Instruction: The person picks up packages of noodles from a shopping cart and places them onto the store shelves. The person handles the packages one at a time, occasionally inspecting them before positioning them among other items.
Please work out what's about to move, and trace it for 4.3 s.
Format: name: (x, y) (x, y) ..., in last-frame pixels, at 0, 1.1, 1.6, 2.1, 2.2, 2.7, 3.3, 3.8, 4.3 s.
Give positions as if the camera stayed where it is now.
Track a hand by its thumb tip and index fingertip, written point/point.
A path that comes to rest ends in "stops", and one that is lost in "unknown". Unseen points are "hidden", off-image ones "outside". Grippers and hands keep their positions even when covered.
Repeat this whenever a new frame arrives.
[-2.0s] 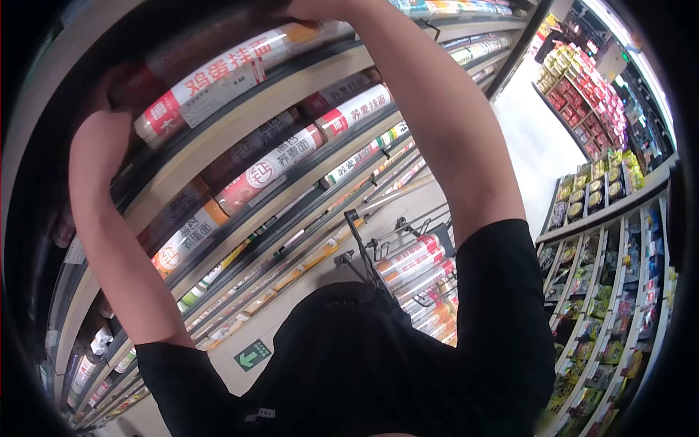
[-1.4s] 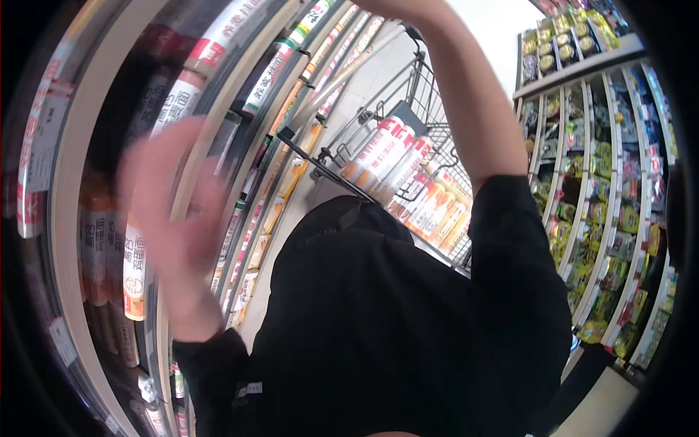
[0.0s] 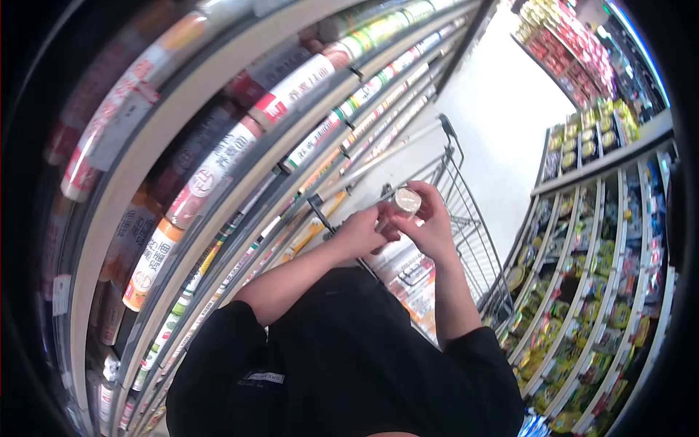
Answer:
red and white egg noodle roll: (400, 212) (80, 104) (95, 93) hidden hidden hidden hidden hidden (101, 87)
red and white egg noodle roll: hidden hidden hidden hidden hidden (402, 242) (411, 249) (398, 219) (331, 196)
left hand: (396, 238)/(391, 215) (50, 179)/(25, 173) (63, 158)/(48, 147) unknown
right hand: (394, 220)/(408, 187) (131, 40)/outside (142, 37)/(160, 11) unknown

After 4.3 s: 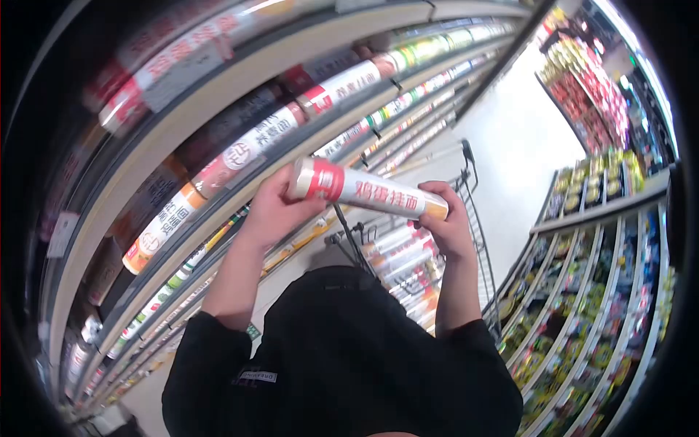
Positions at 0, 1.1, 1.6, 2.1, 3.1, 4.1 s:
red and white egg noodle roll: (369, 190) outside hidden hidden hidden (168, 7)
red and white egg noodle roll: hidden hidden hidden hidden (408, 250) (364, 176)
left hand: (325, 207)/(319, 159) (77, 64)/(62, 63) unknown
right hand: (417, 220)/(420, 188) outside unknown

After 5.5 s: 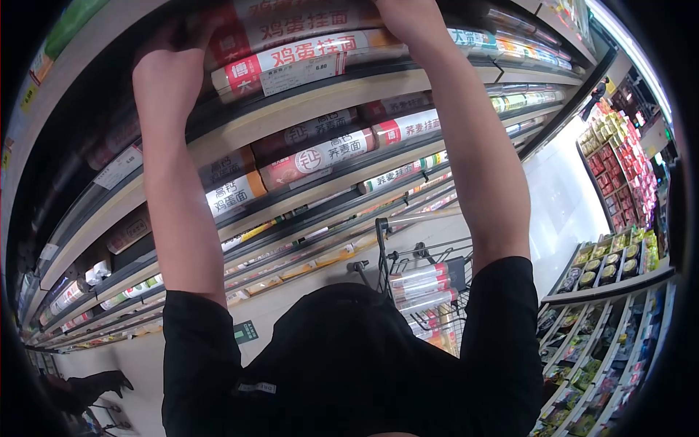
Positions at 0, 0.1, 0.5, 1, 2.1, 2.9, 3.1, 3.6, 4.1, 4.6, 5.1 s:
red and white buckwheat noodle roll: (426, 302) (426, 302) (426, 302) (426, 302) (426, 302) (429, 298) (437, 290) (445, 296) (389, 243) (350, 254) (307, 278)
wire shopping cart: (431, 293) (431, 293) (431, 293) (431, 293) (431, 293) (431, 293) (431, 293) (431, 293) (431, 293) (430, 296) (423, 313)
left hand: (215, 19)/(180, 21) (212, 21)/(178, 24) (53, 268)/(40, 221) outside (448, 263)/(480, 232) (405, 317)/(403, 301) (412, 317)/(410, 297) (427, 310)/(438, 298) (399, 280)/(398, 237) (347, 271)/(352, 238) (302, 295)/(310, 256)
right hand: outside outside (566, 177)/(552, 141) (528, 219)/(525, 197) (578, 275)/(578, 261) (445, 281)/(455, 281) (447, 278)/(453, 270) (485, 272)/(481, 251) (404, 288)/(391, 270) (404, 282)/(396, 280) (377, 314)/(385, 314)

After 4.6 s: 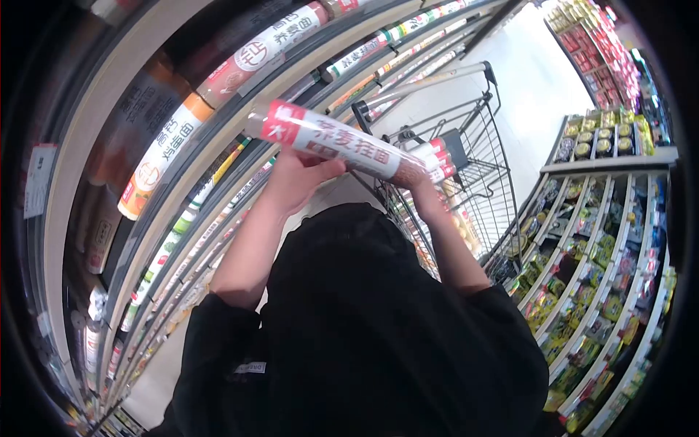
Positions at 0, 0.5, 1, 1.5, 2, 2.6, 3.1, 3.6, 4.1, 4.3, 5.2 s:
red and white buckwheat noodle roll: (339, 142) (293, 193) (273, 223) (247, 262) (156, 291) hidden hidden (21, 254) hidden hidden hidden
wire shopping cart: (442, 175) (438, 194) (412, 204) (408, 221) (304, 272) (304, 272) (304, 272) (304, 272) (376, 237) (384, 233) (366, 252)
left hand: (342, 166)/(334, 125) (296, 215)/(289, 164) (283, 235)/(278, 186) (267, 265)/(255, 220) (169, 307)/(132, 257) unknown
right hand: (409, 165)/(397, 165) (387, 210)/(395, 207) (353, 243)/(361, 235) (334, 247)/(341, 241) (257, 264)/(260, 207) unknown

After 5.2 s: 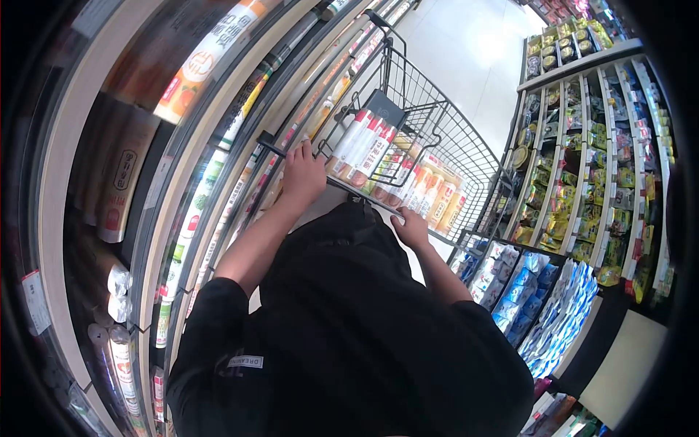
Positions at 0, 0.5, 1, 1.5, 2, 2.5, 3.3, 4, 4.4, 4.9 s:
red and white buckwheat noodle roll: (348, 141) (348, 141) (337, 173) (334, 184) (343, 191) (351, 210) (231, 333) hidden hidden hidden
wire shopping cart: (404, 153) (388, 187) stops
left hand: (320, 166)/(316, 160) (280, 250)/(277, 243) (272, 281)/(277, 287) (268, 288)/(280, 292) (269, 278)/(279, 285) (264, 278)/(278, 284) (253, 357)/(239, 309) unknown
right hand: (392, 218)/(399, 211) (409, 237)/(412, 237) (351, 148)/(361, 143) (340, 155)/(367, 142) (358, 179)/(369, 156) (403, 221)/(412, 169) (228, 380)/(162, 319) unknown

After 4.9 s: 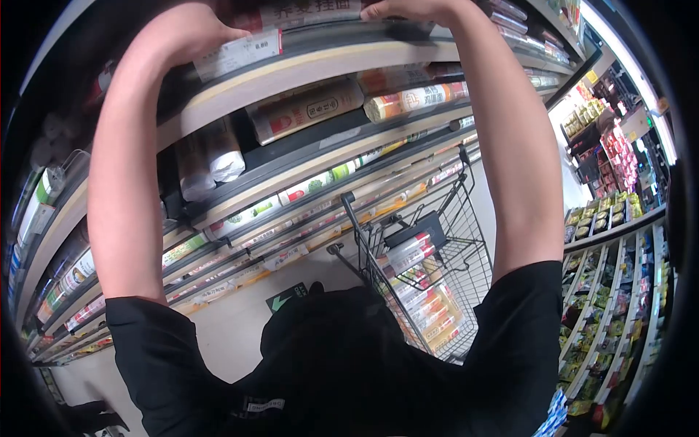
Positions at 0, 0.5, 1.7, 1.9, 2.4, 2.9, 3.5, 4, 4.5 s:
red and white buckwheat noodle roll: (300, 12) hidden hidden hidden hidden (287, 8) stops
red and white buckwheat noodle roll: (405, 249) (405, 249) (431, 230) (429, 218) (399, 197) (361, 115) outside outside outside
left hand: (244, 32)/(222, 10) (381, 179)/(381, 161) (423, 255)/(426, 257) (425, 233)/(429, 225) (364, 203)/(367, 161) (275, 164)/(268, 97) (197, 28)/outside (205, 20)/outside (210, 23)/outside
right hand: (368, 13)/outside (478, 104)/(473, 107) (417, 260)/(425, 255) (423, 260)/(440, 247) (431, 226)/(462, 201) (438, 129)/(464, 75) outside outside outside

